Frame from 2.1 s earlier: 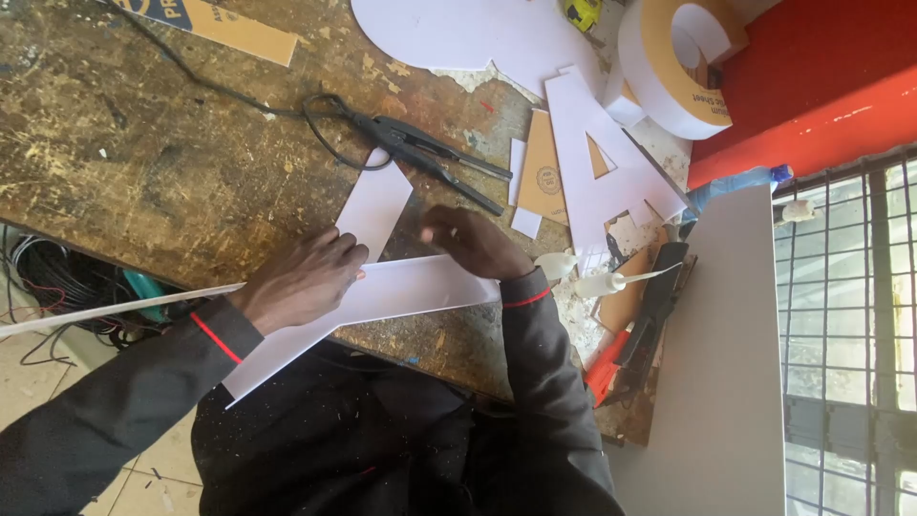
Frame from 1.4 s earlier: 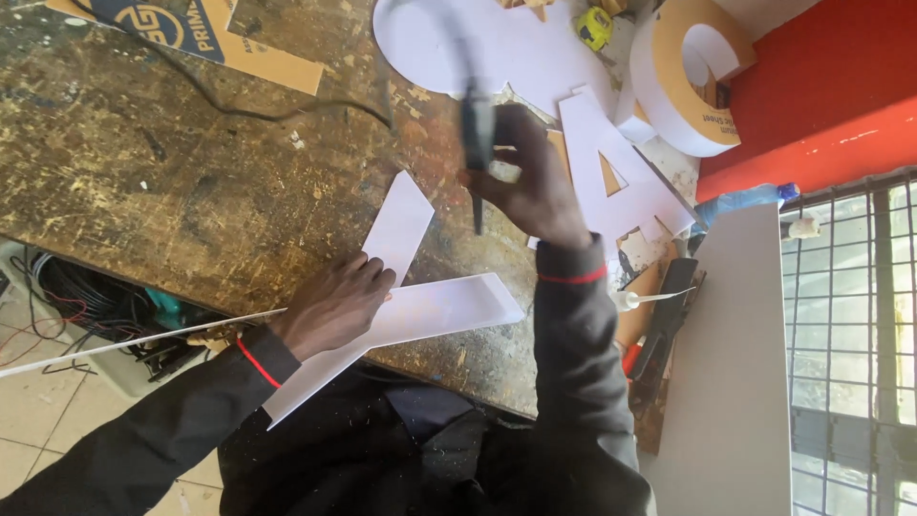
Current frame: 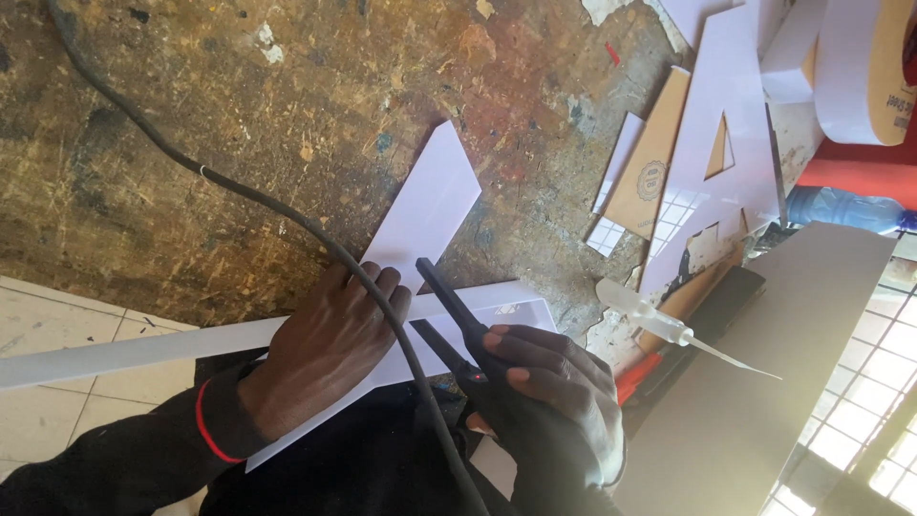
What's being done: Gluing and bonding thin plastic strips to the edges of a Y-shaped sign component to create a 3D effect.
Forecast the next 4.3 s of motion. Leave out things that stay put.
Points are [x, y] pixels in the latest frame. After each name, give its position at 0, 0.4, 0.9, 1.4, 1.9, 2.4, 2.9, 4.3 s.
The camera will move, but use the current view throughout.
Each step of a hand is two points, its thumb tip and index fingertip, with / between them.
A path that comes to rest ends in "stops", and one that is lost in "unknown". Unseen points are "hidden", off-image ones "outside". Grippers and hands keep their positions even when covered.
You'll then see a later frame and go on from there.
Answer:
black corded hair straightener: [484, 358] [473, 369] [466, 367] [490, 363] [495, 369] [492, 368] [498, 360] [457, 360]
long white plastic strip: [215, 340] [212, 340] [215, 339] [229, 335] [188, 341] [110, 365] [233, 330] [203, 337]
left hand: [386, 301]/[380, 319] [386, 303]/[383, 306] [390, 301]/[388, 305] [409, 322]/[430, 290] [312, 335]/[329, 309] [303, 304]/[361, 248] [370, 330]/[440, 278] [390, 296]/[391, 309]
right hand: [463, 417]/[512, 377] [456, 406]/[497, 367] [450, 401]/[490, 356] [465, 401]/[515, 360] [469, 402]/[520, 367] [477, 397]/[518, 370] [489, 400]/[530, 374] [443, 387]/[482, 366]

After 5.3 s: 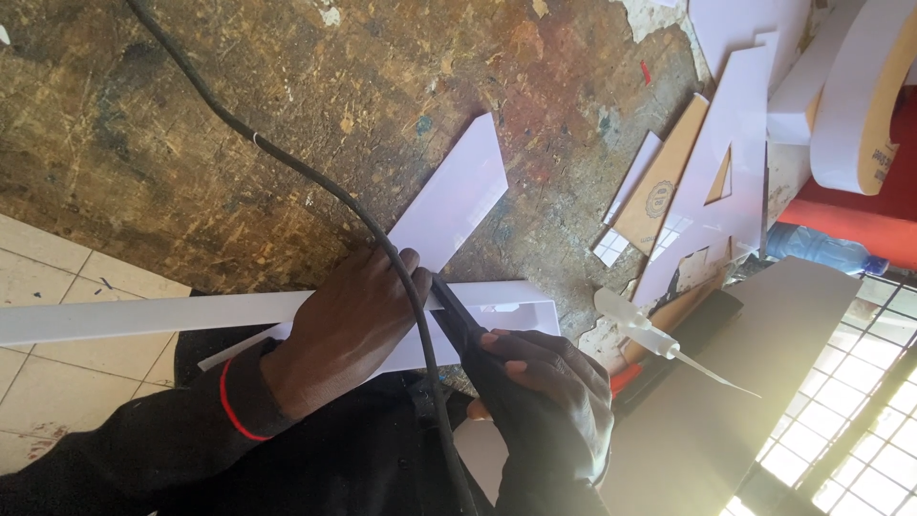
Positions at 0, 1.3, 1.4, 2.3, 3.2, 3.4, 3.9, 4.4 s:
black corded hair straightener: [483, 358] [483, 358] [483, 358] [488, 364] [520, 379] [525, 393] [527, 391] [519, 366]
long white plastic strip: [215, 311] [217, 310] [216, 310] [217, 310] [200, 314] [209, 329] [191, 309] [210, 319]
left hand: [408, 289]/[408, 298] [406, 285]/[406, 295] [405, 286]/[407, 297] [401, 286]/[416, 291] [441, 308]/[428, 291] [436, 323]/[432, 294] [403, 293]/[402, 277] [400, 285]/[408, 296]
right hand: [460, 389]/[513, 365] [459, 394]/[515, 365] [458, 392]/[515, 364] [476, 388]/[510, 363] [477, 394]/[501, 362] [480, 409]/[508, 370] [479, 419]/[513, 381] [476, 395]/[516, 351]

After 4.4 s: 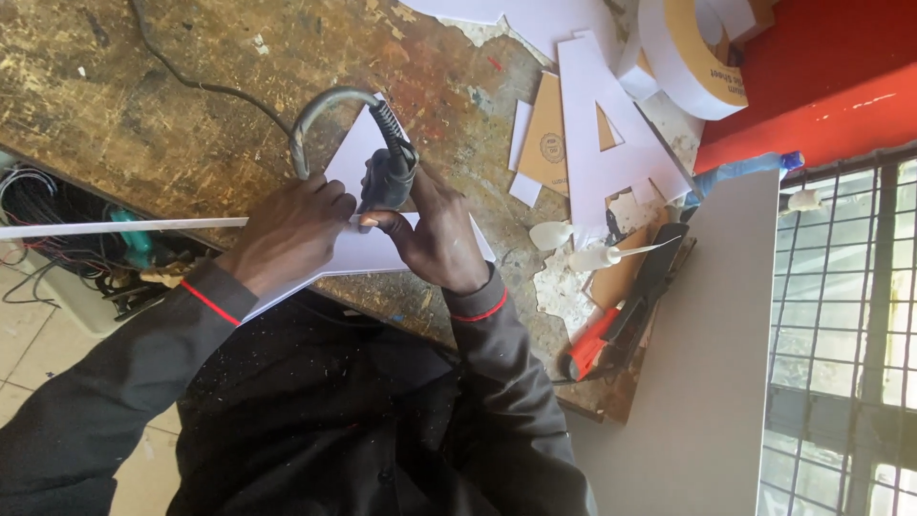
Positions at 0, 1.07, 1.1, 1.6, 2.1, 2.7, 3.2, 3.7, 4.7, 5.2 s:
left hand: [329, 215]/[337, 223] [343, 223]/[343, 220] [344, 223]/[343, 220] [345, 223]/[342, 220] [346, 224]/[344, 219] [345, 223]/[341, 219] [346, 222]/[344, 219] [347, 225]/[343, 220] [321, 223]/[335, 214] [318, 221]/[333, 213]

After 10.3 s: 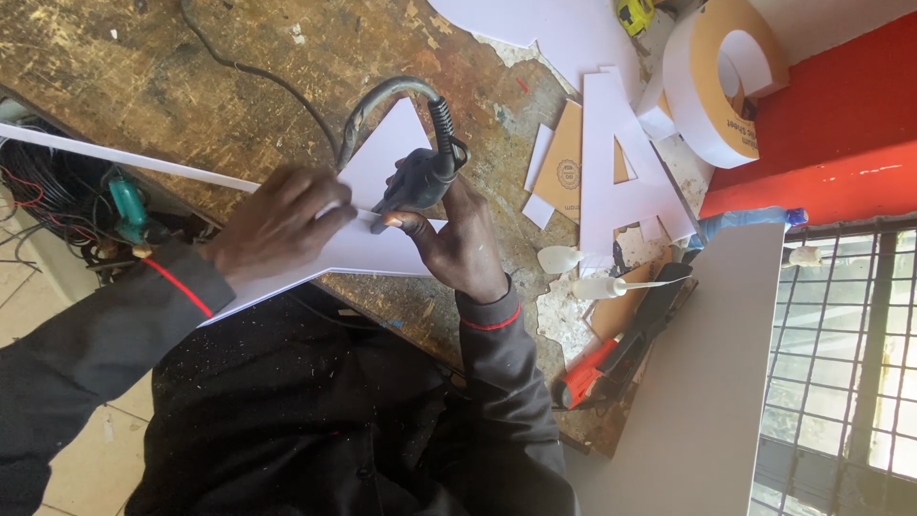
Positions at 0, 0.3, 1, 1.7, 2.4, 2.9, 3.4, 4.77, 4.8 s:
black corded hair straightener: [418, 181] [416, 179] [414, 177] [416, 178] [414, 176] [413, 177] [411, 178] [470, 170] [469, 166]
white Y-shaped sign letter: [355, 239] [356, 240] [356, 242] [356, 243] [354, 246] [353, 244] [352, 245] [365, 259] [368, 256]
long white plastic strip: [186, 172] [187, 173] [177, 238] [174, 238] [181, 186] [178, 156] [170, 153] [167, 194] [166, 202]
left hand: [327, 210]/[345, 210] [341, 246]/[339, 244] [363, 249]/[360, 246] [311, 231]/[334, 218] [313, 222]/[330, 215] [310, 209]/[337, 210] [301, 199]/[362, 200] [309, 214]/[360, 210] [313, 217]/[363, 210]
right hand: [384, 216]/[400, 166] [384, 212]/[397, 164] [384, 216]/[386, 172] [381, 214]/[385, 188] [377, 209]/[380, 184] [380, 210]/[384, 181] [376, 210]/[380, 185] [455, 166]/[480, 145] [455, 163]/[479, 142]

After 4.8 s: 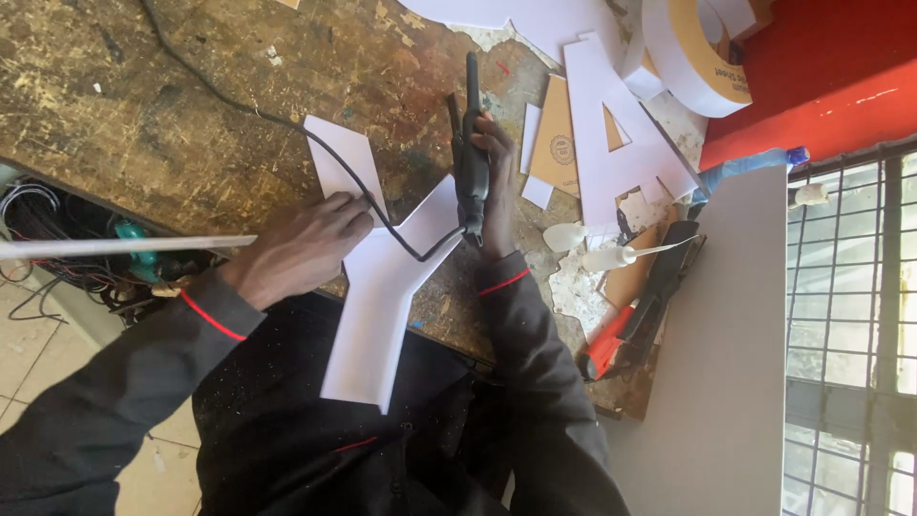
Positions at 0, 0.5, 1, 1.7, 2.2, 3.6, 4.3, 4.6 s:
black corded hair straightener: [468, 161] [472, 144] [474, 136] [483, 157] [482, 154] [475, 170] [439, 191] [439, 183]
white Y-shaped sign letter: [384, 264] [392, 244] [393, 215] [397, 219] [397, 218] [392, 253] stops
long white plastic strip: [186, 244] [223, 238] [258, 228] [266, 216] [266, 216] [218, 233] [209, 239] [203, 238]
left hand: [326, 234]/[372, 220] [342, 231]/[369, 220] [373, 227]/[369, 227] [374, 226]/[372, 227] [372, 229]/[372, 224] [355, 229]/[369, 222] [341, 233]/[366, 228] [347, 227]/[364, 226]
right hand: [455, 160]/[476, 136] [452, 149]/[482, 129] [456, 162]/[488, 139] [461, 178]/[498, 166] [460, 179]/[495, 158] [439, 166]/[458, 162] [401, 174]/[416, 178] [408, 159]/[423, 166]

